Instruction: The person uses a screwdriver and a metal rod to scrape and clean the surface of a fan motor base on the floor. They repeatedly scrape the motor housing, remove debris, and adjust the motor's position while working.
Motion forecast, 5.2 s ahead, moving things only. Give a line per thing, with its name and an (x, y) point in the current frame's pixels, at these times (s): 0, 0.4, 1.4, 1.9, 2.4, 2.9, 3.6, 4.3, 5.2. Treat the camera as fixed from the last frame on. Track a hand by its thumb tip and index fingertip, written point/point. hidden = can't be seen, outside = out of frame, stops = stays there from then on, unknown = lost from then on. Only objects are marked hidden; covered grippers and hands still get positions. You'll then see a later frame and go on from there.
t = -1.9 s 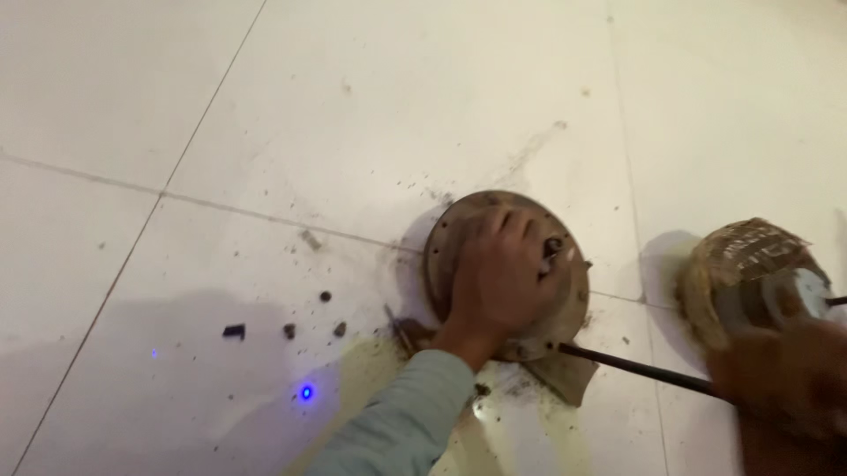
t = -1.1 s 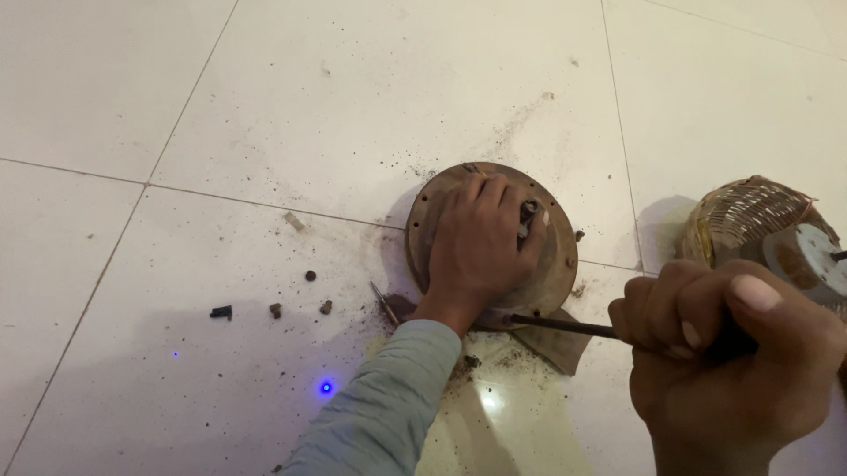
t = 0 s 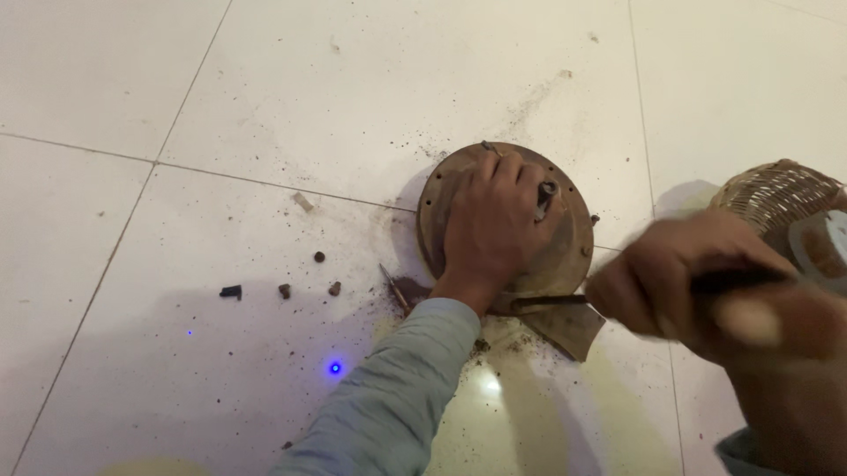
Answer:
black metal scissors: (622, 296) (641, 262) (659, 263) (669, 307) (657, 250) (672, 273) (655, 261) (685, 265) (706, 289)
left hand: (559, 196)/(535, 186) (556, 195)/(534, 183) (564, 196)/(540, 175) (571, 192)/(543, 166) (572, 197)/(543, 166) (569, 187)/(542, 163) stops
right hand: (740, 300)/(689, 326) (753, 178)/(682, 239) (827, 226)/(744, 237) (835, 356)/(735, 341) (810, 108)/(714, 177) (810, 242)/(743, 214) (825, 213)/(730, 275) outside/(765, 320) (815, 245)/(793, 330)

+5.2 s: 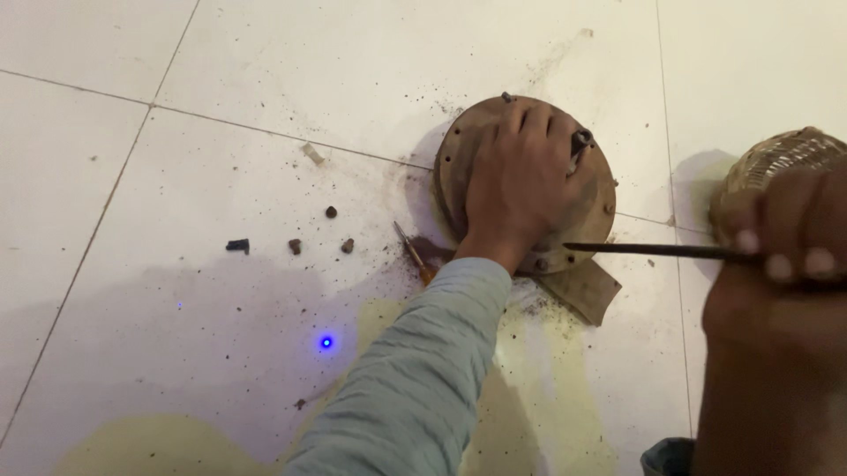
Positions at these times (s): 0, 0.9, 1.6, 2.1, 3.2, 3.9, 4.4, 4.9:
black metal scissors: (728, 254) (714, 241) (705, 233) (707, 242) (639, 251) (595, 216) (628, 216) (617, 242)
left hand: (590, 152)/(563, 132) (589, 150)/(562, 130) (579, 148)/(553, 128) (573, 148)/(550, 135) (552, 156)/(523, 144) (541, 170)/(518, 147) (544, 162)/(518, 149) (537, 167)/(517, 148)
right hand: outside/(816, 294) outside/(789, 271) (846, 223)/(772, 250) outside/(782, 253) (745, 218)/(687, 236) (697, 116)/(641, 161) (734, 133)/(692, 170) (698, 157)/(600, 179)

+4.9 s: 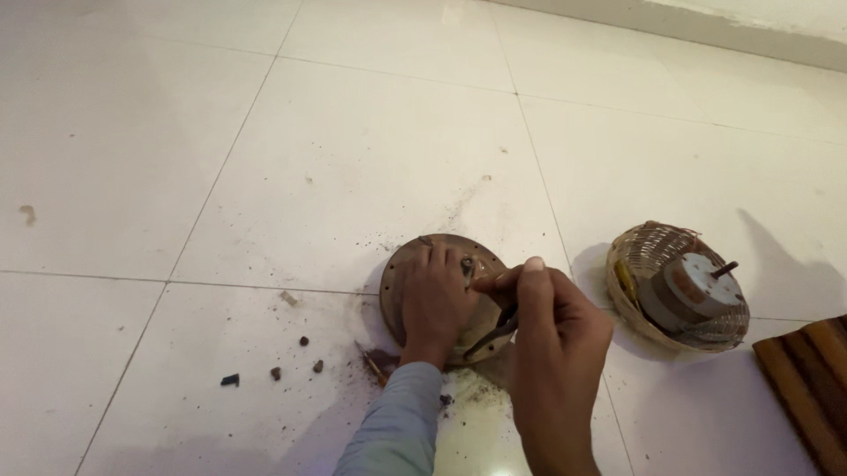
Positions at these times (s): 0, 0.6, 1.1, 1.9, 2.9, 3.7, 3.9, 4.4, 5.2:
black metal scissors: (508, 327) (503, 335) (556, 335) (532, 318) (535, 308) (522, 324) (518, 311) (514, 304) (544, 308)
right hand: (537, 263)/(490, 284) (541, 260)/(506, 301) (601, 251)/(613, 324) (577, 249)/(559, 283) (611, 244)/(567, 269) (593, 238)/(549, 304) (553, 218)/(548, 270) (568, 223)/(533, 250) (599, 224)/(557, 229)

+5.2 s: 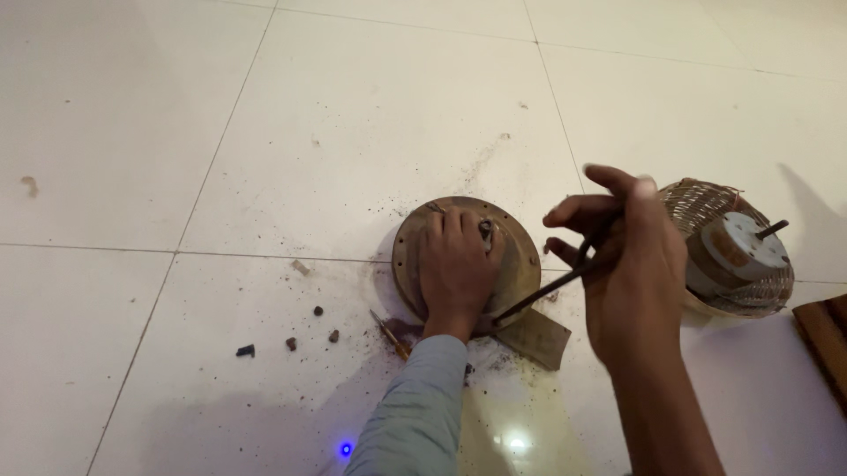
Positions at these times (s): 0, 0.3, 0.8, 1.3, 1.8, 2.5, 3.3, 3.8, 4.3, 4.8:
black metal scissors: (572, 275) (549, 282) (568, 292) (547, 269) (581, 271) (573, 261) (566, 281) (610, 285) (598, 288) (588, 285)
right hand: (637, 182)/(587, 188) (604, 206)/(579, 230) (625, 223)/(601, 251) (578, 220)/(559, 222) (646, 226)/(604, 233) (679, 196)/(625, 221) (579, 234)/(545, 212) (714, 198)/(672, 237) (680, 221)/(663, 243) (673, 212)/(657, 236)

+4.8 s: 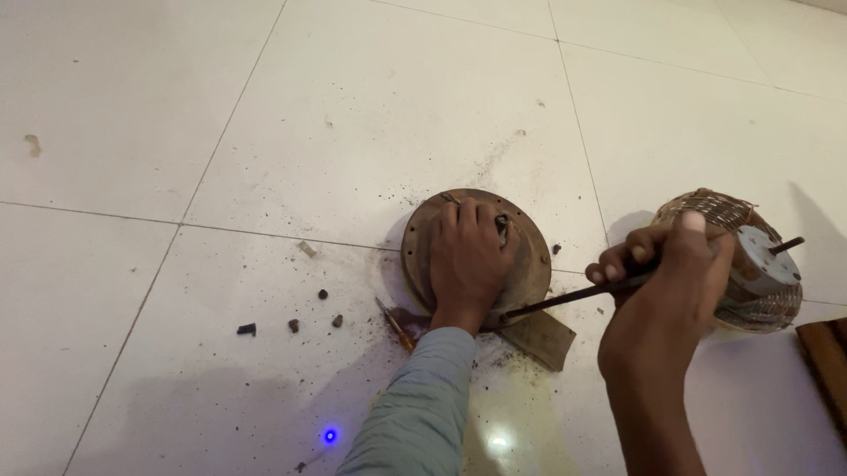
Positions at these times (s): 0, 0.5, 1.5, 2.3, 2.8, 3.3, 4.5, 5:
black metal scissors: (598, 288) (591, 284) (568, 274) (545, 240) (552, 266) (589, 272) (564, 283) (589, 259)
left hand: (513, 225)/(489, 219) (512, 225)/(488, 217) (488, 230)/(462, 217) (490, 239)/(479, 199) (498, 239)/(486, 204) (497, 239)/(485, 204) (502, 245)/(490, 212) (504, 244)/(493, 206)
right hand: (693, 220)/(674, 243) (691, 214)/(658, 240) (621, 193)/(599, 215) (582, 155)/(541, 167) (586, 195)/(549, 188) (655, 194)/(622, 204) (599, 204)/(592, 248) (675, 178)/(618, 188)

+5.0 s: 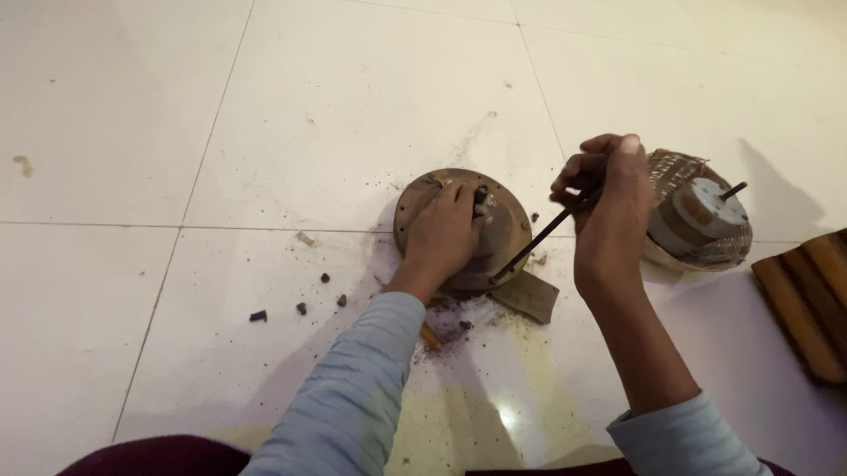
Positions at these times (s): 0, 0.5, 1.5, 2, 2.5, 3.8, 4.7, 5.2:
black metal scissors: (562, 216) (545, 220) (585, 234) (554, 241) (541, 266) (530, 247) stops
right hand: (628, 137)/(583, 153) (598, 167)/(534, 170) (670, 179)/(636, 195) (612, 149)/(598, 186) (532, 198)/(536, 212) (495, 276)/(504, 275) (495, 271)/(514, 277) (501, 282)/(496, 261)

